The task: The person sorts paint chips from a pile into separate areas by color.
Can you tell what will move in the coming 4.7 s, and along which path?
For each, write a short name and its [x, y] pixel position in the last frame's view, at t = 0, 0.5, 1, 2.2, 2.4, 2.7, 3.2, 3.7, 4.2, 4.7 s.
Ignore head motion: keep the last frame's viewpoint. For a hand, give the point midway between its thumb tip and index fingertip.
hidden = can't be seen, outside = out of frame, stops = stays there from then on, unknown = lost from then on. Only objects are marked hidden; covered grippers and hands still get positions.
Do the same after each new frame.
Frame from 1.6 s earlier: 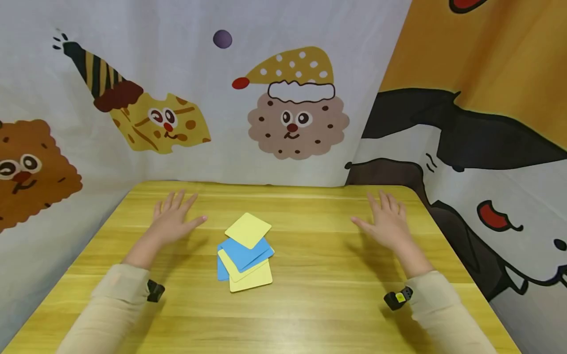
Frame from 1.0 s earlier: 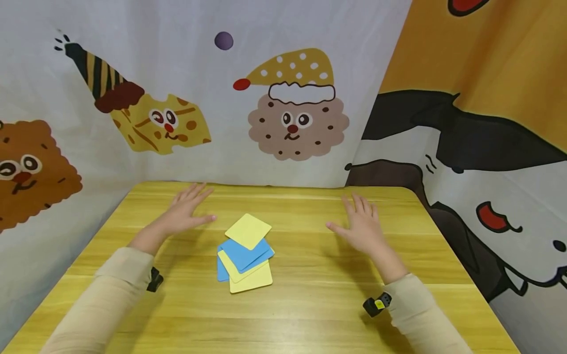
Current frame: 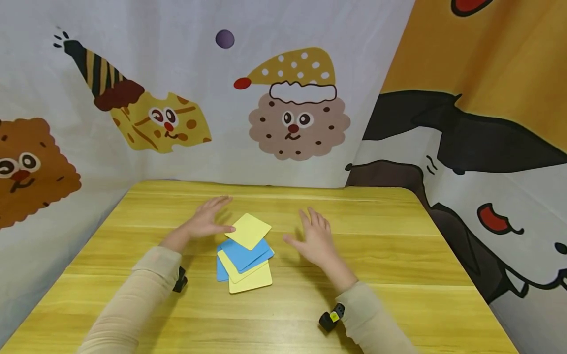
yellow paint chip: [248, 231] [248, 231] [248, 231] [251, 232] [251, 233] [251, 234] [253, 234] [266, 235] [286, 234] [307, 236]
left hand: [234, 213] [239, 218] [245, 224] [249, 232] [249, 232] [248, 234] [249, 235] [260, 235] [280, 234] [301, 236]
right hand: [293, 223] [275, 230] [263, 234] [260, 236] [261, 236] [261, 236] [263, 237] [280, 238] [301, 236] [321, 238]

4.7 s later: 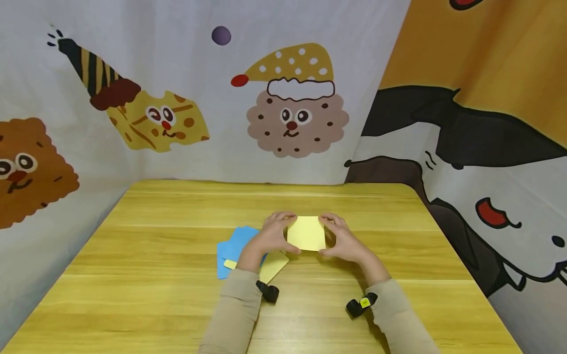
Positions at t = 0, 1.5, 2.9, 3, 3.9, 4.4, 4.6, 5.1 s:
left hand: [301, 233] [310, 232] [264, 227] [259, 229] [239, 242] stops
right hand: [320, 235] [329, 231] [288, 239] [283, 240] [255, 250] stops

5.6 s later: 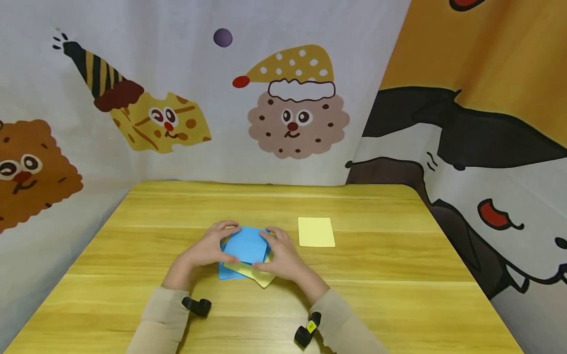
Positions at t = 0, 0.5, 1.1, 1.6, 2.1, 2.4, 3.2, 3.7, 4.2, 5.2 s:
blue paint chip: [246, 246] [262, 249] [286, 262] [307, 269] [322, 272] stops
left hand: [242, 244] [258, 251] [279, 264] [302, 271] [316, 276] [316, 278] [311, 273] [287, 257] [264, 247] [248, 245]
right hand: [257, 249] [274, 254] [298, 267] [320, 274] [334, 279] [335, 280] [332, 276] [316, 265] [293, 258] [262, 252]

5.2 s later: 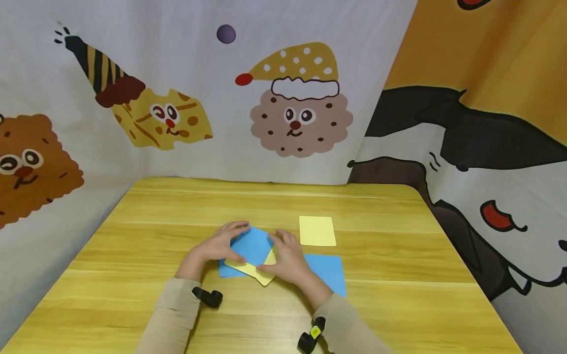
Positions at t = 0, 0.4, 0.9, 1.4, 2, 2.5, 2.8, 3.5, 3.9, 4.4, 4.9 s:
blue paint chip: [252, 246] [252, 246] [252, 244] [259, 243] [274, 250] [293, 263] [306, 268] [326, 275] stops
left hand: [249, 244] [249, 244] [249, 242] [252, 243] [267, 249] [284, 261] [297, 266] [317, 273] [317, 275] [317, 275] [312, 270]
right hand: [263, 251] [262, 251] [262, 249] [269, 248] [287, 254] [306, 267] [319, 272] [338, 277] [338, 277] [338, 279] [335, 271]

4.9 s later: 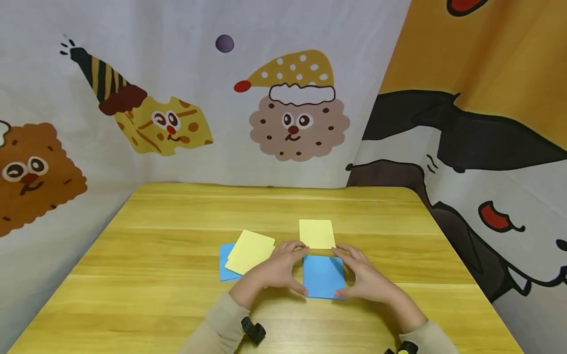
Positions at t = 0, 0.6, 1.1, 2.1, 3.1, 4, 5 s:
yellow paint chip: [250, 252] [250, 252] [250, 252] [250, 253] [254, 250] [283, 242] [316, 232]
left hand: [311, 272] [280, 255] [252, 248] [245, 247] [248, 247] [275, 242] [309, 233]
right hand: [334, 273] [310, 262] [286, 259] [262, 255] [266, 254] [297, 247] [328, 236]

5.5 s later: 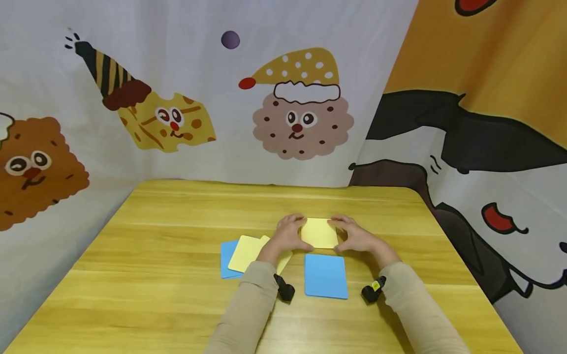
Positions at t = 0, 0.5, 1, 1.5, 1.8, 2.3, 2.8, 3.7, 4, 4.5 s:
left hand: [312, 233] [313, 233] [309, 232] [298, 235] [289, 238] [277, 248] [265, 253] [246, 257] stops
right hand: [333, 236] [332, 235] [332, 230] [323, 235] [315, 239] [301, 248] [282, 258] [265, 261] stops

